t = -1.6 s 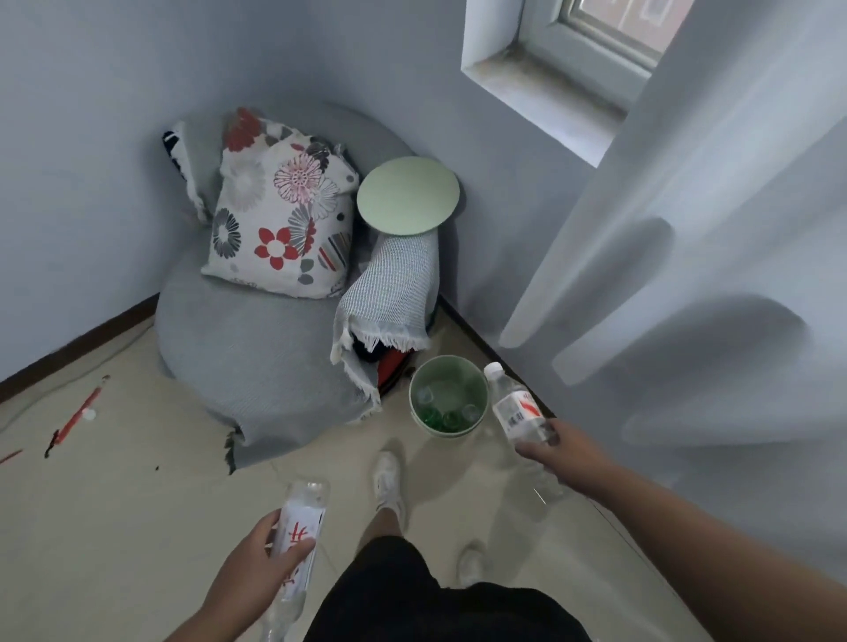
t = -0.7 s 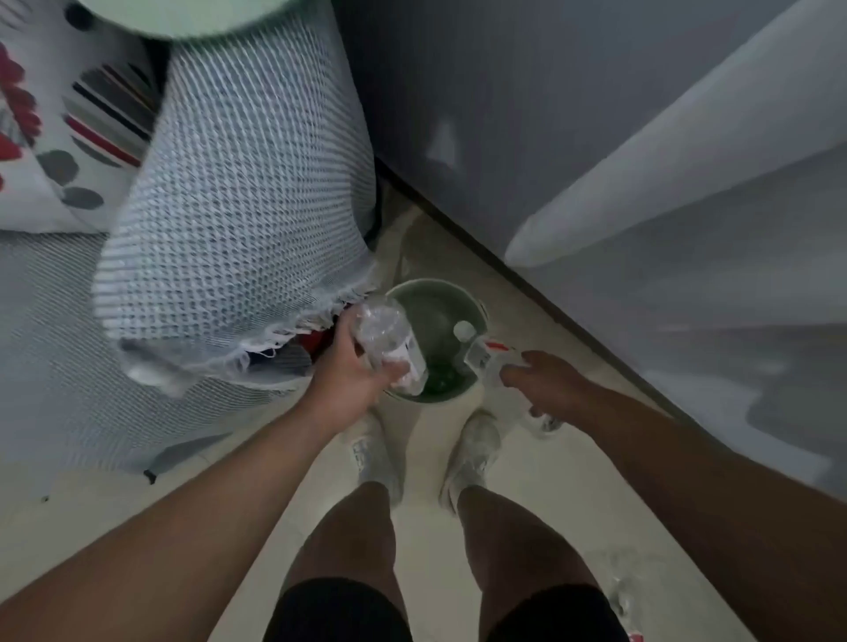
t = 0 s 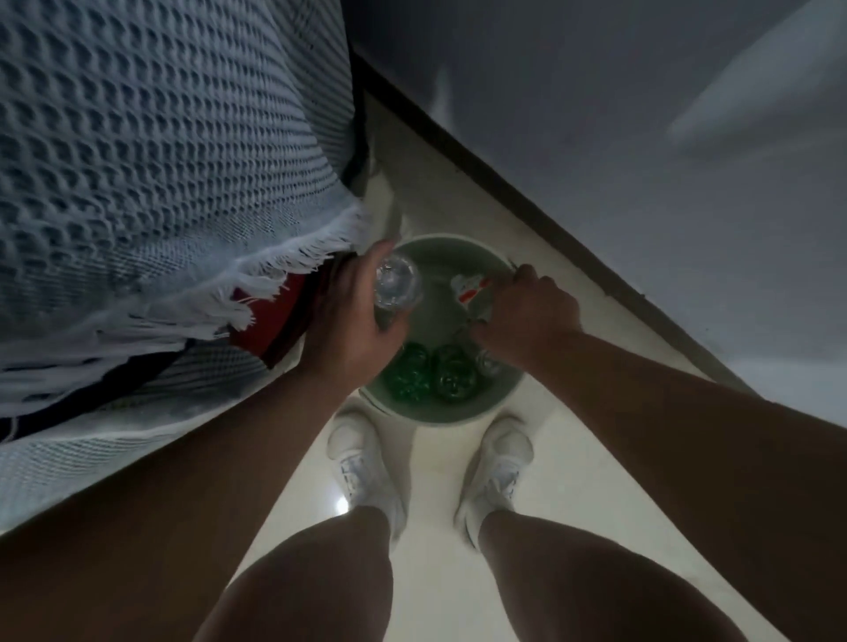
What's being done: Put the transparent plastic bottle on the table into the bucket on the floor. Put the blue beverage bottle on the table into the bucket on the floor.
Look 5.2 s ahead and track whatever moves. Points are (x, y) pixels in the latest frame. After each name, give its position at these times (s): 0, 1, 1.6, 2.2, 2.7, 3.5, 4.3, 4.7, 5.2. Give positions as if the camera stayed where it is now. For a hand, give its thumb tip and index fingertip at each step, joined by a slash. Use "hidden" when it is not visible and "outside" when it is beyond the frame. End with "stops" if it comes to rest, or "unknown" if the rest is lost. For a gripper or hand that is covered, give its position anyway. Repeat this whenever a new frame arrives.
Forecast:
clear bottle with white label and red characters: (396, 283) (396, 300) (450, 288) (450, 288) hidden hidden hidden hidden hidden
clear bottle with red-striped barcode label: (472, 293) (478, 305) (503, 325) (503, 325) hidden hidden hidden hidden hidden
left hand: (405, 315)/(390, 245) (382, 333)/(397, 282) (369, 447)/(378, 407) unknown
right hand: (471, 318)/(500, 283) (499, 331)/(487, 293) (602, 425)/(588, 394) unknown

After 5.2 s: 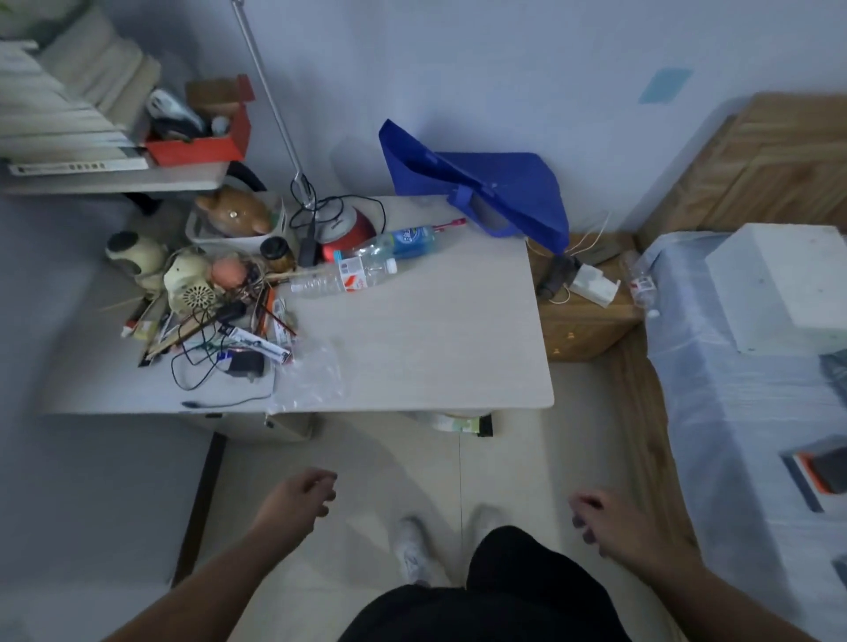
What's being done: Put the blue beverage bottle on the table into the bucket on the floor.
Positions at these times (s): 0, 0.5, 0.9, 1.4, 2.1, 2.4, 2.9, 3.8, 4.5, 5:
clear water bottle with red and white label: (344, 275) (344, 275) (344, 275) (346, 278) (343, 317) (327, 482) outside outside outside hidden
blue beverage bottle: (398, 244) (398, 244) (398, 244) (386, 250) (430, 262) (412, 349) (362, 592) outside outside hidden
left hand: (329, 483)/(340, 482) (351, 372)/(360, 370) (323, 300)/(319, 285) (323, 299)/(319, 266) (356, 346)/(323, 335) (362, 504)/(329, 510) outside outside unknown
right hand: (577, 508)/(574, 522) (524, 343)/(523, 352) (437, 252)/(435, 244) (413, 256)/(407, 229) (440, 285)/(451, 272) (434, 368)/(437, 346) (392, 604)/(372, 578) outside outside unknown

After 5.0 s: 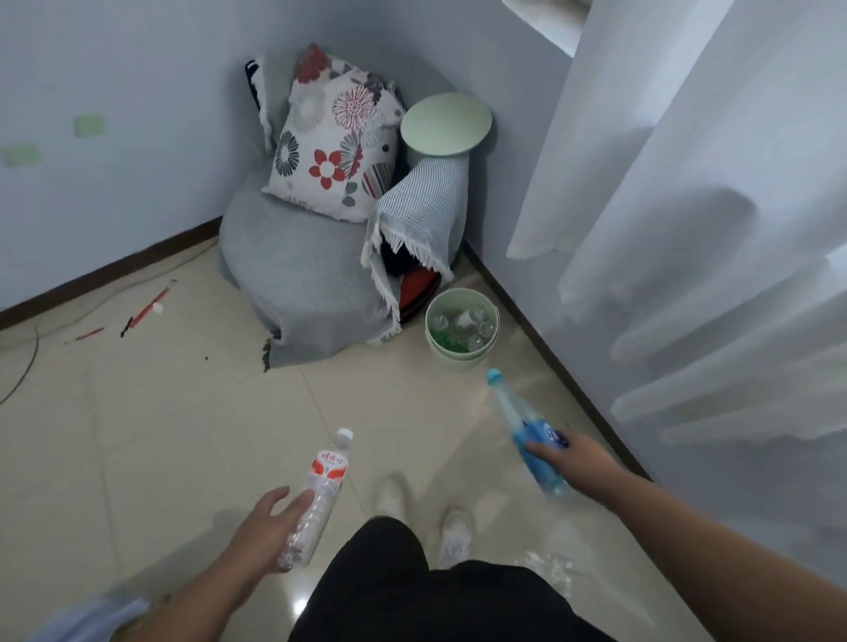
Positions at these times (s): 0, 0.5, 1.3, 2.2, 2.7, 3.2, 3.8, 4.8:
clear water bottle with red and white label: (318, 499) (346, 341) (440, 302) (446, 306) (448, 300) (444, 304) (444, 305) (464, 218)
blue beverage bottle: (531, 436) (524, 326) (500, 321) (481, 319) (482, 309) (476, 307) (473, 306) (485, 323)
left hand: (309, 494)/(298, 496) (343, 335)/(341, 344) (441, 290)/(439, 291) (454, 291)/(452, 296) (450, 286)/(448, 289) (441, 304)/(437, 301) (447, 311)/(447, 307) (428, 221)/(421, 231)
right hand: (523, 445)/(541, 453) (515, 320)/(526, 334) (502, 308)/(507, 321) (483, 297)/(486, 312) (477, 300)/(483, 301) (471, 311)/(484, 301) (474, 312)/(473, 303) (525, 328)/(517, 323)

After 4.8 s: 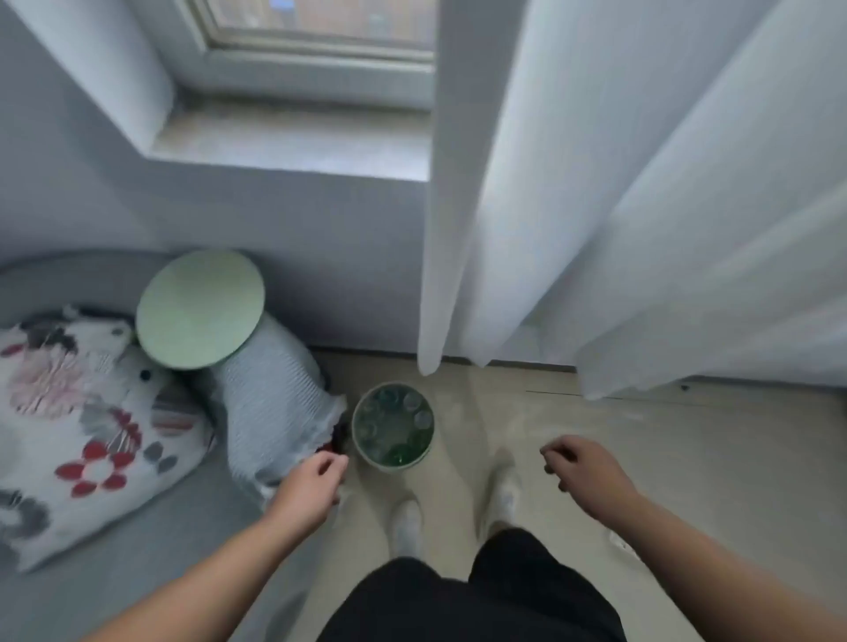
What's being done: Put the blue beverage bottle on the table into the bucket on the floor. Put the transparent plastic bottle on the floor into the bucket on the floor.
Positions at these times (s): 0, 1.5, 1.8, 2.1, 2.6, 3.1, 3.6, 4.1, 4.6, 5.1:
clear bottle with red label and green neck band: hidden (653, 558) (653, 558) (653, 558) (653, 558) (644, 560) (732, 573) outside outside (465, 593)
clear bottle with red label and green neck band: hidden (694, 546) (694, 546) (694, 546) (694, 546) (668, 540) (792, 560) outside (688, 596) (509, 456)
left hand: (342, 459)/(348, 476) (810, 564)/(790, 565) (825, 564)/(812, 567) (826, 583)/(821, 587) (694, 573)/(683, 566) (629, 559)/(632, 543) (763, 607)/(722, 588) outside outside (445, 588)/(458, 595)
right hand: (547, 460)/(539, 466) outside outside outside (743, 559)/(743, 561) (672, 560)/(679, 546) (799, 586)/(800, 578) outside (704, 626)/(698, 603) (513, 450)/(511, 448)

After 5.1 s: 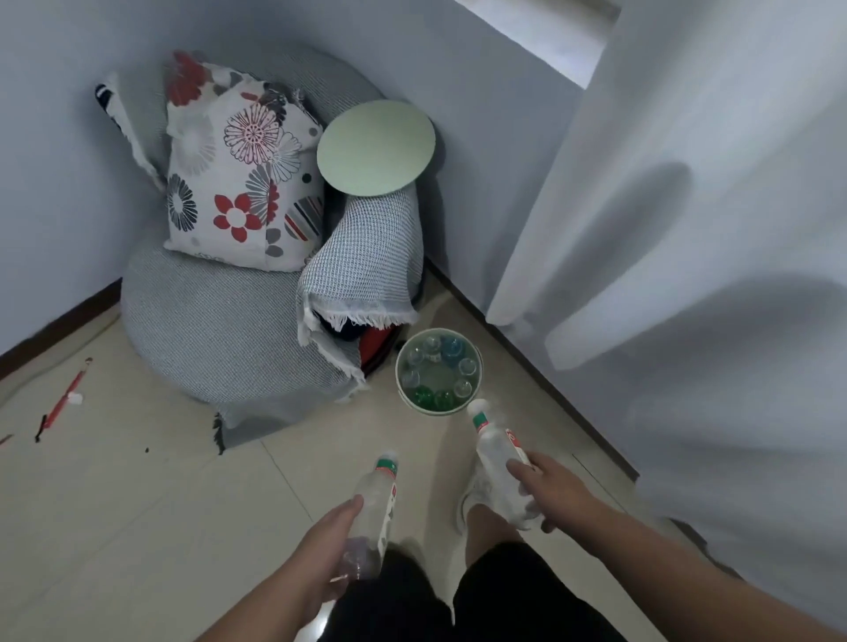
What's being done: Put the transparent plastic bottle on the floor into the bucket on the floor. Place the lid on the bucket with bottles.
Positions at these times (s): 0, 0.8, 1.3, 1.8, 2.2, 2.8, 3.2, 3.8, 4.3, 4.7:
clear bottle with red label and green neck band: (369, 520) (427, 379) (423, 373) stops
clear bottle with red label and green neck band: (504, 463) (454, 375) (449, 372) stops
left hand: (358, 499)/(363, 517) (422, 358)/(426, 376) (416, 352)/(422, 369) (425, 362)/(420, 359) (429, 368)/(419, 360) (423, 373)/(419, 374) (395, 367)/(389, 380) (266, 427)/(271, 438) (207, 355)/(204, 374) (227, 196)/(241, 208)
right hand: (512, 461)/(513, 461) (453, 358)/(460, 372) (450, 350)/(449, 360) (440, 363)/(449, 359) (444, 368)/(452, 368) (452, 363)/(460, 371) (474, 381)/(476, 389) (477, 418)/(477, 432) (413, 344)/(408, 356) (410, 207)/(402, 215)

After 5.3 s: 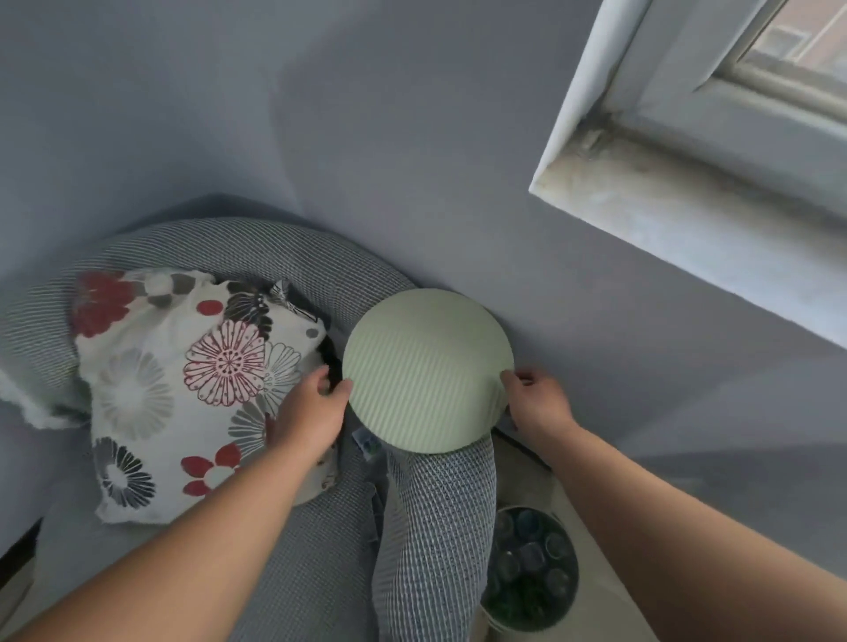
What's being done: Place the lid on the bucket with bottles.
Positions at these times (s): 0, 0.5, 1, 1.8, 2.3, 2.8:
round pale green ribbed lid: (429, 371) (442, 404) outside (553, 623) (528, 571) (528, 575)
left hand: (349, 376)/(331, 364) (360, 420)/(351, 399) outside (490, 615)/(489, 613) (475, 571)/(470, 559) (482, 584)/(473, 558)
right hand: (504, 373)/(506, 379) (533, 427)/(533, 416) outside outside (581, 600)/(583, 592) (580, 609)/(587, 598)

